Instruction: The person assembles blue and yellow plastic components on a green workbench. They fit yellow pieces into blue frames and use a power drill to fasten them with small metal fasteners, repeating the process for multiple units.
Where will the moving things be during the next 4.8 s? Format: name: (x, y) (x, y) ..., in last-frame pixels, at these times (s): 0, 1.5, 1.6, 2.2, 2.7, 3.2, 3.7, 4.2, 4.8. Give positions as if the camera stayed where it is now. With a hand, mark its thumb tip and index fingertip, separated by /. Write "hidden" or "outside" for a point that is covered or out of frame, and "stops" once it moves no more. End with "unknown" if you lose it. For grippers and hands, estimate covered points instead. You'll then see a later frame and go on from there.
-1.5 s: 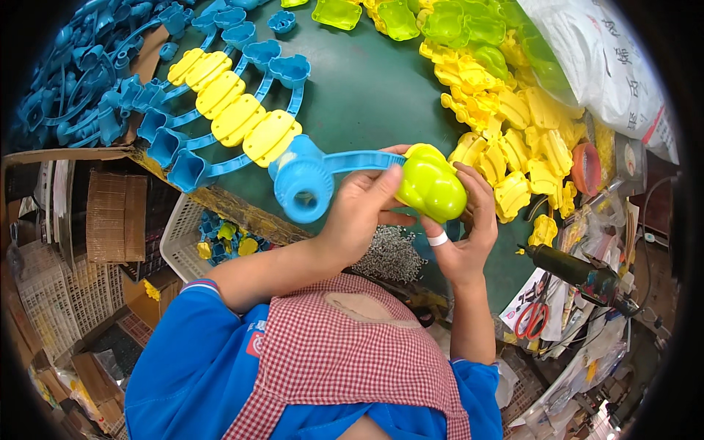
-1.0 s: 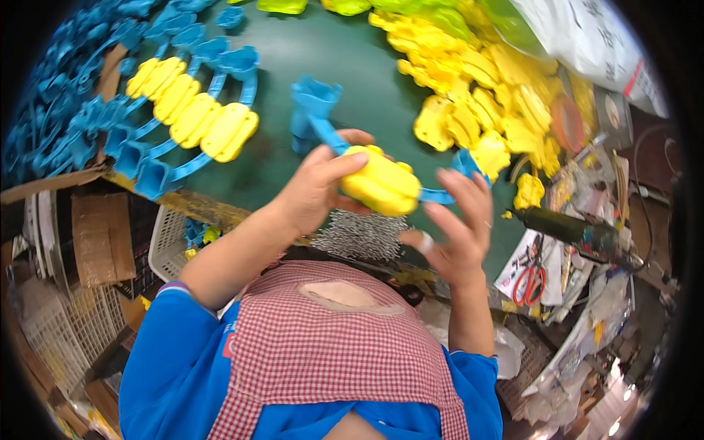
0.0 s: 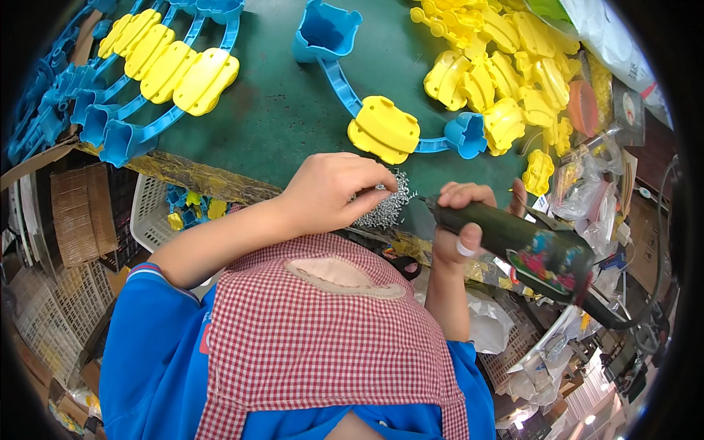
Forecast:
dark green electric screwdriver: (512, 240) (540, 192) (538, 189) (530, 160) (524, 213) (511, 199) (531, 226) (522, 221) (479, 120)
blue and yellow toy assembly: (384, 130) (396, 135) (396, 134) (398, 135) (391, 124) (392, 137) (387, 129) stops
left hand: (382, 194)/(385, 187) (398, 136)/(398, 121) (397, 135)/(397, 124) (398, 141)/(395, 129) (388, 172)/(397, 150) (379, 162)/(394, 135) (385, 194)/(386, 179) (382, 186)/(378, 172) (362, 119)/(360, 121)
right hand: (473, 229)/(519, 175) (532, 232)/(563, 134) (531, 225)/(558, 135) (519, 219)/(546, 110) (518, 295)/(564, 157) (502, 251)/(524, 139) (547, 296)/(573, 159) (536, 310)/(567, 145) (487, 207)/(516, 56)

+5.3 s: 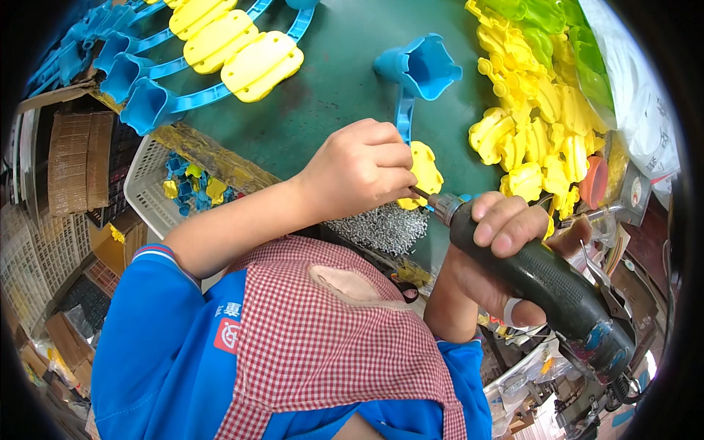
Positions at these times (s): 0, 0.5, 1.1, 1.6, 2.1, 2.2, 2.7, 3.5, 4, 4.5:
dark green electric screwdriver: (539, 280) (527, 292) (496, 279) (557, 307) (498, 274) (497, 260) (527, 293) (547, 307) (544, 308) (531, 302)
blue and yellow toy assembly: (421, 173) (421, 173) (418, 163) (143, 202) hidden hidden hidden hidden hidden hidden
blue and yellow toy assembly: (262, 66) (262, 66) (262, 66) (262, 66) (416, 159) (426, 164) stops
left hand: (399, 192)/(408, 178) (389, 204)/(389, 189) (417, 175)/(404, 157) (236, 137)/(262, 128) (403, 158)/(399, 137) (410, 157)/(402, 145) (394, 215)/(399, 204) (385, 213)/(393, 206) (388, 214)/(399, 209) (391, 210)/(397, 202)
right hand: (535, 354)/(602, 222) (513, 359)/(582, 233) (451, 324)/(532, 199) (556, 372)/(602, 269) (471, 303)/(518, 206) (466, 278)/(506, 189) (517, 355)/(566, 235) (525, 344)/(548, 206) (529, 350)/(560, 213) (516, 357)/(572, 242)

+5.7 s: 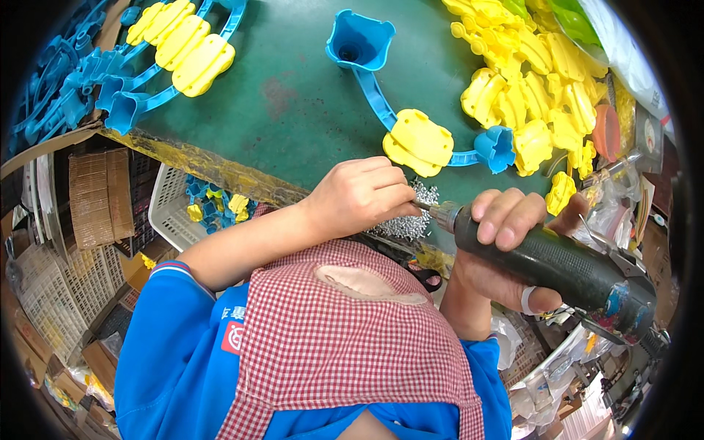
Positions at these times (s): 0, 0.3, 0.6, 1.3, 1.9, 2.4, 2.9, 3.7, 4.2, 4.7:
dark green electric screwdriver: (552, 264) (551, 266) (556, 257) (557, 205) (562, 257) (555, 263) (537, 249) (554, 252) (551, 246) (539, 184)
blue and yellow toy assembly: (418, 142) (418, 142) (418, 142) (431, 149) (420, 136) (420, 136) (425, 146) (416, 143) stops
left hand: (405, 210)/(408, 195) (408, 208)/(403, 197) (418, 201)/(418, 187) (434, 154)/(450, 147) (436, 177)/(458, 172) (435, 185)/(449, 175) (412, 164)/(430, 145) (409, 207)/(413, 194) (408, 192)/(411, 178) (402, 135)/(401, 137)
right hand: (551, 332)/(589, 189) (550, 333)/(589, 191) (556, 329)/(592, 186) (556, 253)/(585, 143) (559, 324)/(605, 194) (553, 329)/(598, 200) (512, 292)/(558, 183) (558, 320)/(586, 183) (551, 326)/(588, 166) (528, 242)/(562, 98)

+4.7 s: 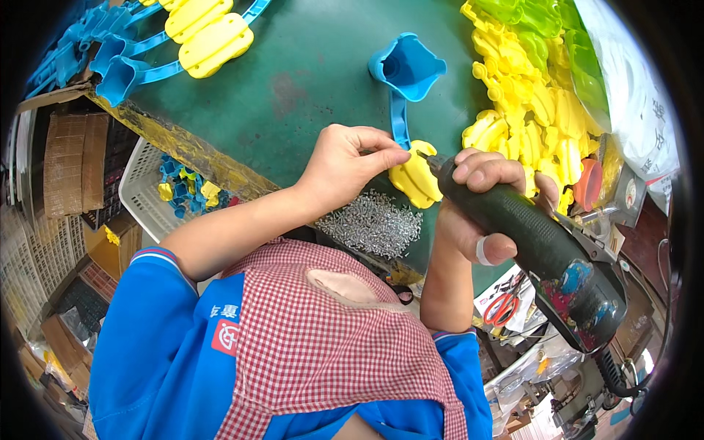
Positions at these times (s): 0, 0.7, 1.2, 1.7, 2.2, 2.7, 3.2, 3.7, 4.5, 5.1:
dark green electric screwdriver: (528, 240) (532, 286) (524, 280) (500, 278) (514, 267) (558, 310) (524, 276) (512, 283) (520, 302) (522, 312)
blue and yellow toy assembly: (417, 174) (423, 173) (423, 173) (424, 162) (420, 161) (182, 171) hidden hidden hidden hidden
blue and yellow toy assembly: (216, 45) (216, 45) (216, 45) (216, 45) (216, 45) (216, 45) (363, 151) (419, 170) stops
left hand: (404, 160)/(401, 160) (400, 199)/(400, 184) (404, 196)/(406, 167) (418, 177)/(405, 163) (416, 173)/(402, 160) (214, 192)/(229, 154) (346, 128)/(351, 116) (386, 212)/(389, 197) (385, 229)/(386, 218) (391, 228)/(400, 219)
right hand: (511, 287)/(565, 169) (525, 352)/(584, 227) (517, 350)/(576, 224) (474, 316)/(549, 192) (487, 309)/(552, 186) (553, 365)/(613, 266) (513, 305)/(546, 209) (500, 339)/(542, 216) (512, 363)/(562, 238) (511, 370)/(569, 251)

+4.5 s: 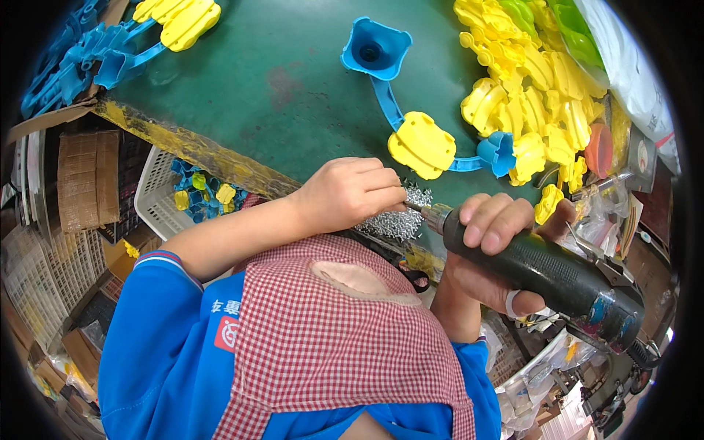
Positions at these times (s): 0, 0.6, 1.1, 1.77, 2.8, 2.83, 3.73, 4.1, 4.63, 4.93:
dark green electric screwdriver: (541, 269) (544, 281) (546, 283) (561, 242) (548, 257) (546, 257) (530, 234) (551, 264) (553, 266) (555, 255)
blue and yellow toy assembly: (421, 145) (421, 145) (421, 145) (421, 145) (436, 151) (435, 152) (436, 151) (428, 141) stops
left hand: (394, 210)/(394, 198) (400, 208)/(407, 197) (402, 209)/(410, 193) (394, 213)/(399, 204) (426, 186)/(445, 159) (422, 182)/(444, 154) (409, 178)/(431, 154) (415, 209)/(420, 198) (404, 200)/(405, 191) (406, 195)/(410, 179)
right hand: (538, 341)/(577, 194) (538, 349)/(587, 209) (535, 352)/(587, 214) (543, 295)/(580, 172) (534, 310)/(584, 201) (528, 304)/(578, 198) (514, 274)/(533, 173) (549, 325)/(585, 198) (546, 334)/(587, 189) (556, 330)/(592, 174)

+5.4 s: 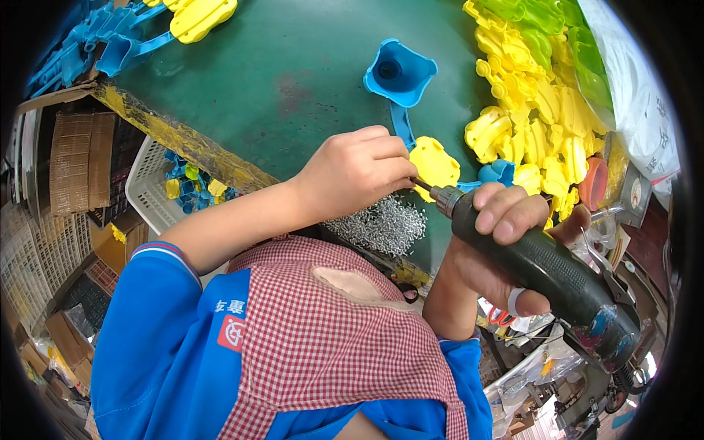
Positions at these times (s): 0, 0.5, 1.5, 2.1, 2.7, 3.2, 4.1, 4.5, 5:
dark green electric screwdriver: (544, 273) (539, 278) (527, 280) (530, 288) (542, 268) (544, 283) (526, 299) stops
blue and yellow toy assembly: (432, 166) (432, 166) (432, 166) (432, 166) (408, 162) hidden hidden hidden hidden
blue and yellow toy assembly: (204, 18) (204, 18) (204, 18) (204, 18) (204, 18) (207, 12) (417, 155) stops
left hand: (403, 182)/(409, 167) (409, 188)/(412, 167) (398, 216)/(400, 201) (402, 210)/(409, 191) (392, 169)/(386, 152) (185, 21)/(208, 23) (392, 216)/(400, 206) (390, 221)/(394, 212) (399, 221)/(404, 210)
right hand: (538, 344)/(600, 211) (523, 350)/(590, 213) (511, 338)/(552, 210) (508, 350)/(571, 223) (527, 341)/(589, 211) (531, 344)/(587, 219) (514, 361)/(570, 238) stops

